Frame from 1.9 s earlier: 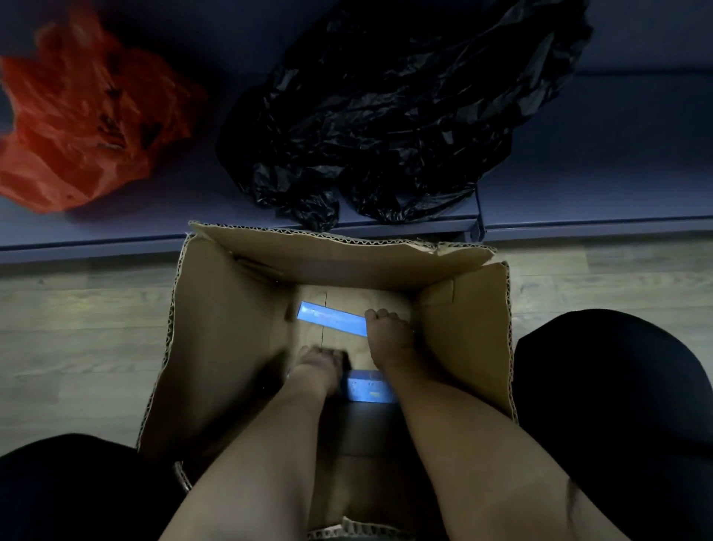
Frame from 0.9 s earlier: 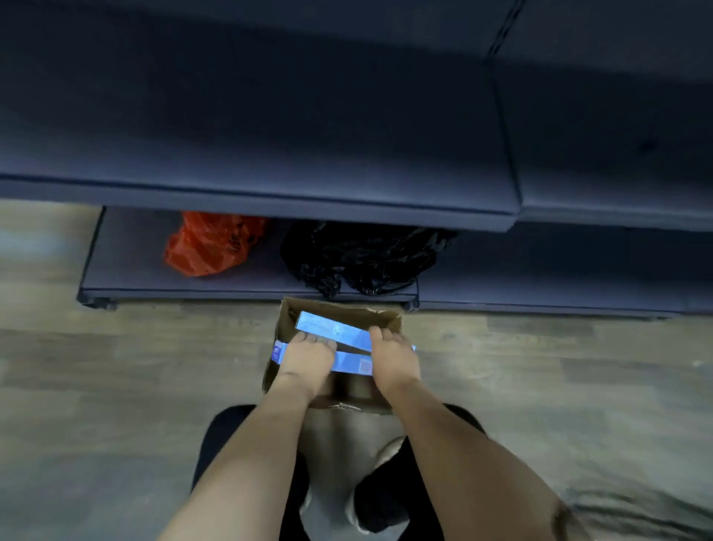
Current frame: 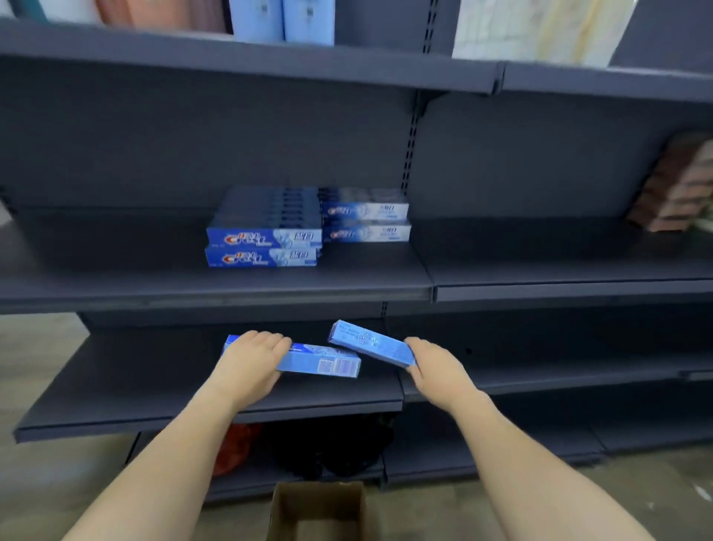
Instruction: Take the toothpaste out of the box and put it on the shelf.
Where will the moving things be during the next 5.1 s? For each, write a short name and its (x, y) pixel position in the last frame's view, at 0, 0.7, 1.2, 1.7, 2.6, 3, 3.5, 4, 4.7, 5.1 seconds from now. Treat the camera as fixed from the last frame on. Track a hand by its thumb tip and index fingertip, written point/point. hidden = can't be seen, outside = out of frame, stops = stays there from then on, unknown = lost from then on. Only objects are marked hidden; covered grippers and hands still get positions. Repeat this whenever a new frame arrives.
blue Crest toothpaste carton: (294, 357) (248, 273) (254, 270) (254, 270) (254, 269) (253, 269) (253, 269) (257, 268) (257, 268) (242, 270)
blue Crest toothpaste carton: (384, 348) (366, 272) (367, 264) (369, 262) (370, 268) (368, 268) (371, 265) (369, 263) (342, 255) (284, 252)
left hand: (264, 385)/(276, 356) (222, 310)/(232, 276) (255, 282)/(250, 253) (259, 267)/(254, 243) (259, 269)/(251, 257) (266, 264)/(254, 251) (269, 263)/(255, 250) (270, 266)/(257, 241) (254, 257)/(247, 240) (221, 244)/(219, 235)
right hand: (408, 363)/(403, 348) (388, 285)/(384, 269) (387, 268)/(379, 252) (383, 260)/(381, 249) (369, 273)/(375, 258) (370, 266)/(371, 248) (370, 275)/(377, 254) (365, 270)/(372, 248) (338, 269)/(343, 247) (279, 264)/(281, 230)

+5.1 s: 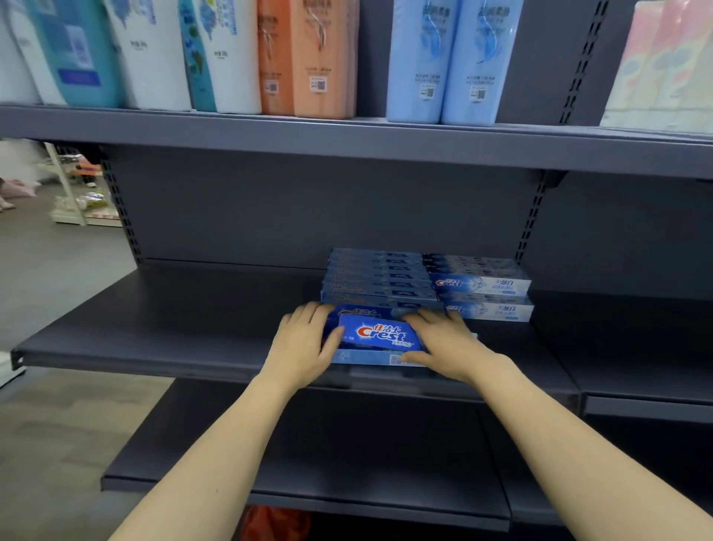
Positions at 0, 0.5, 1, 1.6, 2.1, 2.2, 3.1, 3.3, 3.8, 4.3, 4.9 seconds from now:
blue Crest toothpaste carton: (356, 356) (359, 355) (361, 361) (366, 356) (370, 355) (372, 354) (368, 351) (370, 350) (380, 349) (380, 350) (372, 349)
blue Crest toothpaste carton: (401, 336) (377, 336) (385, 342) (390, 338) (372, 329) (371, 329) (371, 327) (374, 326) stops
left hand: (340, 327)/(332, 310) (330, 358)/(322, 316) (318, 351)/(325, 325) (317, 349)/(321, 326) (339, 368)/(335, 301) (347, 371)/(344, 305) (356, 365)/(352, 315) (359, 375)/(350, 316) (402, 345)/(384, 275) stops
right hand: (396, 352)/(396, 309) (374, 352)/(371, 312) (383, 361)/(381, 323) (386, 357)/(386, 313) (370, 347)/(369, 301) (373, 356)/(378, 312) (379, 355)/(380, 304) (387, 339)/(397, 282) (413, 348)/(421, 285) stops

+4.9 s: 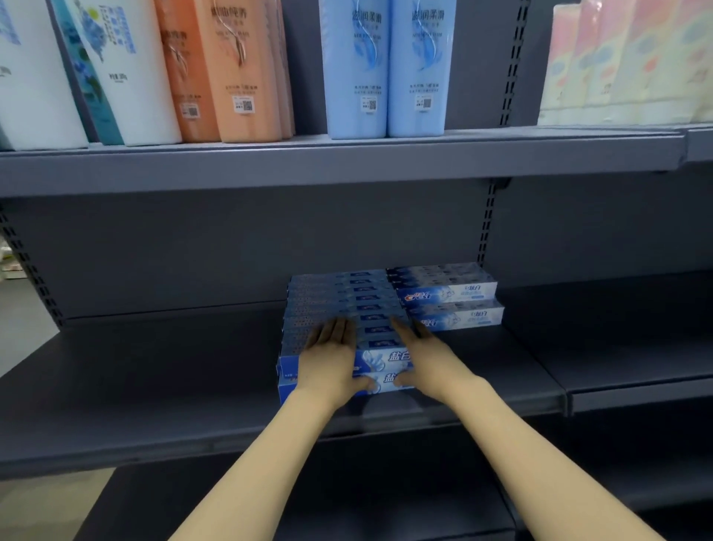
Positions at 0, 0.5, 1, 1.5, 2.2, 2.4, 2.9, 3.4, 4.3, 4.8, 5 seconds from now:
left hand: (379, 371)/(352, 304) (372, 371)/(347, 305) (346, 375)/(301, 297) (323, 372)/(291, 303) (320, 380)/(290, 314) (335, 381)/(285, 302) (385, 374)/(357, 292) (384, 370)/(351, 297) (384, 374)/(350, 299) (377, 376)/(346, 298) (376, 378)/(344, 302)
right hand: (394, 376)/(390, 309) (387, 378)/(387, 308) (353, 389)/(347, 302) (327, 386)/(321, 311) (326, 384)/(321, 311) (330, 388)/(326, 307) (371, 381)/(370, 301) (368, 380)/(369, 302) (369, 380)/(367, 304) (361, 383)/(360, 300) (366, 382)/(365, 296)

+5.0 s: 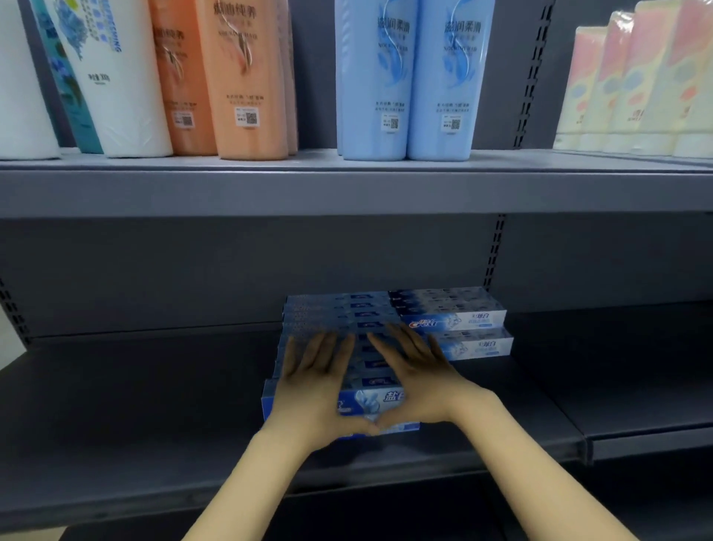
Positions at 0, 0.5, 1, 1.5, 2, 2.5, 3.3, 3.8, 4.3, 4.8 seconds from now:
blue Crest toothpaste carton: (343, 427) (352, 429) (352, 428) (349, 428) (351, 426) (348, 426) (362, 426) stops
left hand: (384, 426)/(346, 333) (319, 433)/(259, 355) (315, 418)/(256, 353) (328, 426)/(269, 352) (378, 422)/(345, 325) (382, 418)/(343, 324) (404, 389)/(358, 311) (432, 309)/(405, 280) (421, 312)/(396, 291) (418, 312)/(398, 292)
right hand: (370, 426)/(369, 327) (356, 422)/(349, 341) (355, 420)/(348, 340) (350, 418)/(352, 338) (361, 425)/(351, 337) (360, 417)/(354, 334) (393, 384)/(377, 322) (444, 309)/(447, 283) (439, 309)/(439, 290) (442, 301)/(444, 285)

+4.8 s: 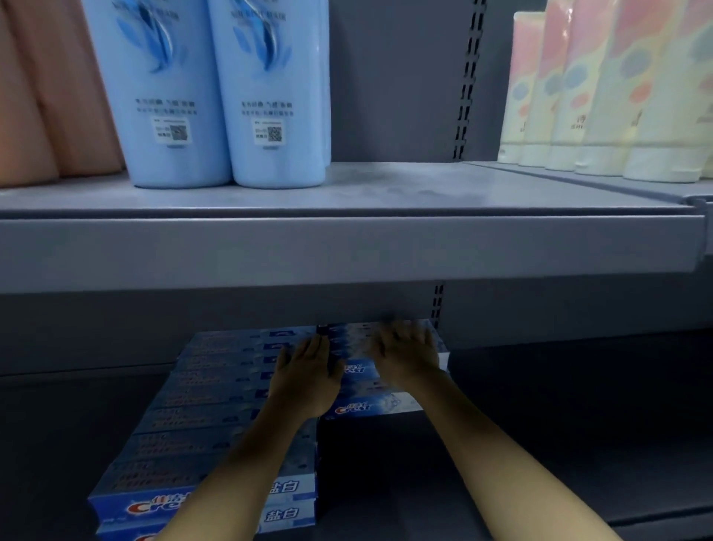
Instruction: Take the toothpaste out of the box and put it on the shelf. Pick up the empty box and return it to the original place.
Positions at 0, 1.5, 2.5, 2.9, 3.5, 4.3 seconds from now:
left hand: (340, 357)/(322, 329) (319, 332)/(309, 310) (205, 422)/(203, 384) (196, 514)/(180, 480) outside outside
right hand: (374, 341)/(381, 319) (365, 333)/(373, 321) (231, 410)/(262, 372) (222, 498)/(275, 448) outside outside

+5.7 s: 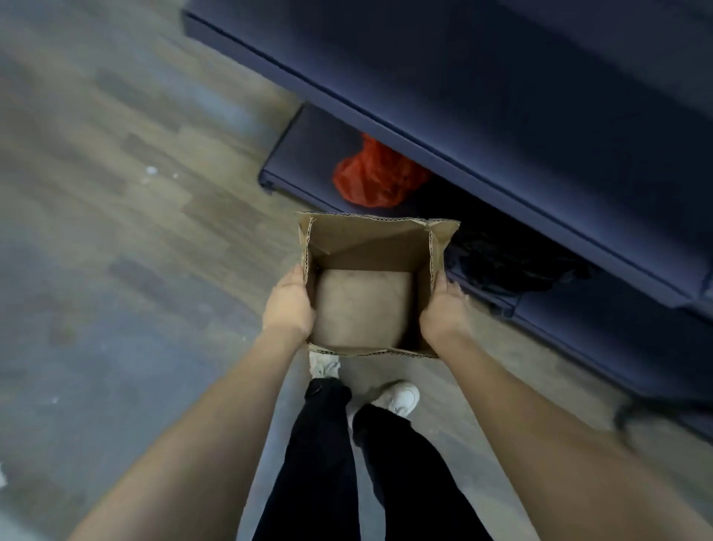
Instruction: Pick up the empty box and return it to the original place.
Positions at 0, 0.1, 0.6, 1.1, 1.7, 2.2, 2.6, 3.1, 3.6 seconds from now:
open brown cardboard box: (369, 286) (332, 279) (38, 206) outside outside outside outside outside outside
left hand: (296, 300)/(298, 264) (255, 301)/(258, 265) outside outside outside outside outside outside outside
right hand: (441, 307)/(449, 265) (411, 292)/(414, 245) (136, 164)/(127, 106) outside outside outside outside outside outside

